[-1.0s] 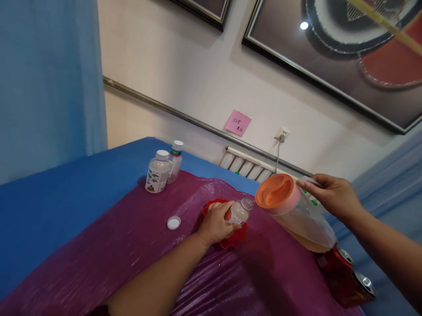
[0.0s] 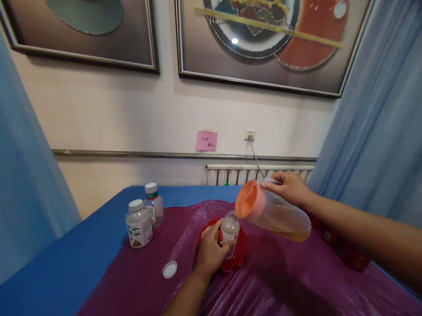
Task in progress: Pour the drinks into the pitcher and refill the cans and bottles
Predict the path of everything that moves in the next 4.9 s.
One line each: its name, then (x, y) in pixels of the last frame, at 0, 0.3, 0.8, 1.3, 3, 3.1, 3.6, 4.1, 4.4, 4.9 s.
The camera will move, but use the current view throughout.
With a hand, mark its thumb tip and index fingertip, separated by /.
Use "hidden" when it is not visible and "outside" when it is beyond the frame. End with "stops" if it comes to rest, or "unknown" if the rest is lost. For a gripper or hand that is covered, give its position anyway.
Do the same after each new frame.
clear pitcher with orange lid: (273, 211) (269, 212) (272, 220) (274, 220) (280, 220) stops
plastic bottle with pink fruit label: (229, 233) (229, 232) (229, 231) (229, 229) (231, 233) (231, 235) (230, 228) (238, 234) (240, 236) (240, 237)
white bottle cap: (169, 269) (169, 269) (169, 269) (169, 269) hidden hidden (243, 228) (251, 222) (250, 224) (252, 226)
left hand: (231, 242)/(226, 219) (230, 240)/(222, 219) (230, 236)/(223, 217) (231, 235)/(222, 217) (234, 242)/(227, 220) (234, 242)/(227, 220) (234, 238)/(227, 219) (243, 247)/(235, 221) (244, 250)/(237, 223) (244, 250)/(238, 223)
right hand: (261, 184)/(274, 190) (272, 184)/(287, 194) (294, 207)/(297, 222) (302, 220)/(295, 222) (160, 283)/(159, 275) (163, 285)/(155, 281) (241, 237)/(244, 220) (251, 227)/(251, 214) (250, 231)/(249, 215) (253, 233)/(251, 217)

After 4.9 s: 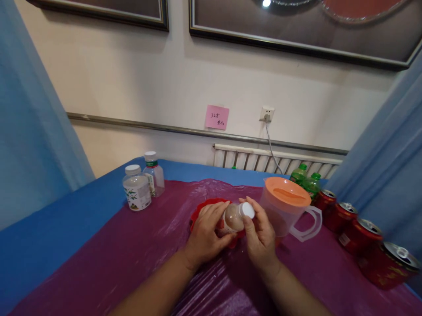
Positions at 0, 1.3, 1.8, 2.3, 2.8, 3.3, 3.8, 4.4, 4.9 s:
right hand: (245, 218)/(247, 200) (246, 218)/(248, 204) (238, 220)/(248, 207) (242, 220)/(247, 205) (241, 221)/(248, 207) (243, 222)/(250, 206) (240, 224)/(250, 199) stops

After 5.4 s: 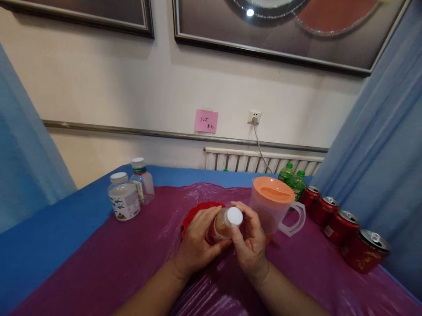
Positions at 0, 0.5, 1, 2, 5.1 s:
plastic bottle with pink fruit label: (222, 225) (220, 223) (220, 224) (358, 219) (307, 206)
white bottle cap: (234, 216) (232, 215) (232, 215) outside (315, 190)
white bottle cap: (119, 177) (119, 177) (119, 177) (119, 177) (234, 215)
left hand: (230, 241)/(222, 210) (229, 237)/(221, 209) (227, 234)/(221, 209) (223, 226)/(216, 199) unknown
right hand: (233, 226)/(238, 207) (232, 229)/(238, 204) (224, 229)/(235, 205) (358, 212)/(383, 197) (231, 222)/(232, 206)

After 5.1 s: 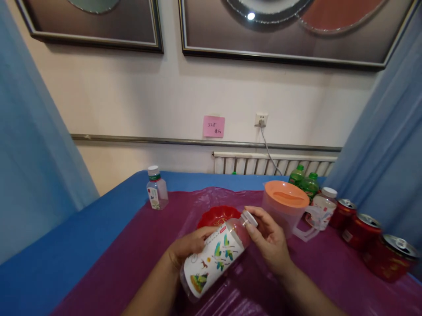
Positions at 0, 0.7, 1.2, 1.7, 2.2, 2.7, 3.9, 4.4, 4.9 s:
plastic bottle with green leaf label: hidden (221, 254) (221, 253) (221, 253) (221, 254) (220, 253) (174, 199) stops
right hand: (247, 226)/(247, 210) (253, 219)/(250, 214) (252, 221)/(246, 217) (252, 223)/(247, 218) (256, 224)/(248, 218) (257, 225)/(254, 207) (240, 214)/(237, 216) unknown

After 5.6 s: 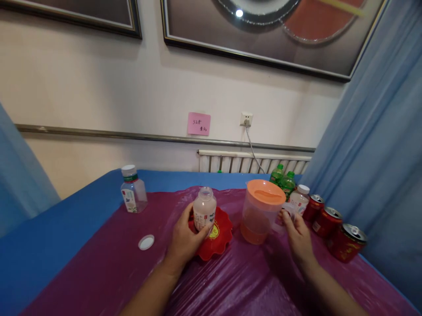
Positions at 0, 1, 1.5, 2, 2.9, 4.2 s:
clear pitcher with orange lid: (261, 212) (264, 200) (261, 199) (262, 197) (261, 194) (262, 192)
plastic bottle with green leaf label: (204, 212) (209, 217) (210, 220) (211, 220) (212, 222) (213, 224)
left hand: (210, 222)/(198, 203) (209, 231)/(203, 209) (211, 235)/(206, 213) (212, 236)/(208, 213) (214, 238)/(211, 215) (215, 241)/(214, 218)
right hand: (285, 213)/(284, 211) (271, 170)/(282, 180) (258, 166)/(272, 173) (252, 166)/(269, 172) (247, 165)/(267, 170) (247, 163)/(265, 167)

